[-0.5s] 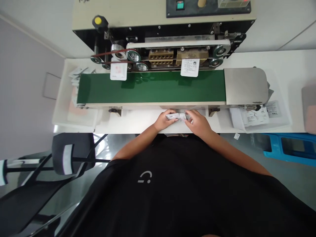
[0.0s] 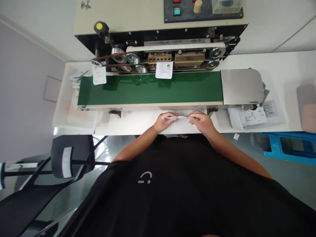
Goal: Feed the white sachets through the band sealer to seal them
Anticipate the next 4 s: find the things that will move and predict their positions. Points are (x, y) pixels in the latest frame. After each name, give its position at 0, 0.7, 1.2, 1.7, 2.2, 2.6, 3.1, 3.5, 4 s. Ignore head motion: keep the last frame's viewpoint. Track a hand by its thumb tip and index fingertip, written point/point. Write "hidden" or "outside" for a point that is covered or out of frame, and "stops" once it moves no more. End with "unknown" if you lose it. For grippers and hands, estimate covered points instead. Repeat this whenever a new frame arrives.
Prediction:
white sachet: (184, 117) (224, 94) (220, 70) (198, 70) stops
white sachet: hidden hidden hidden (180, 115) (201, 101) (231, 68) (202, 68) stops
white sachet: (171, 118) (173, 116) (172, 116) (171, 115) (170, 116) (170, 115) (172, 117) (173, 118) (228, 72)
right hand: (188, 118)/(188, 120) (230, 91)/(235, 89) (224, 62)/(234, 52) unknown

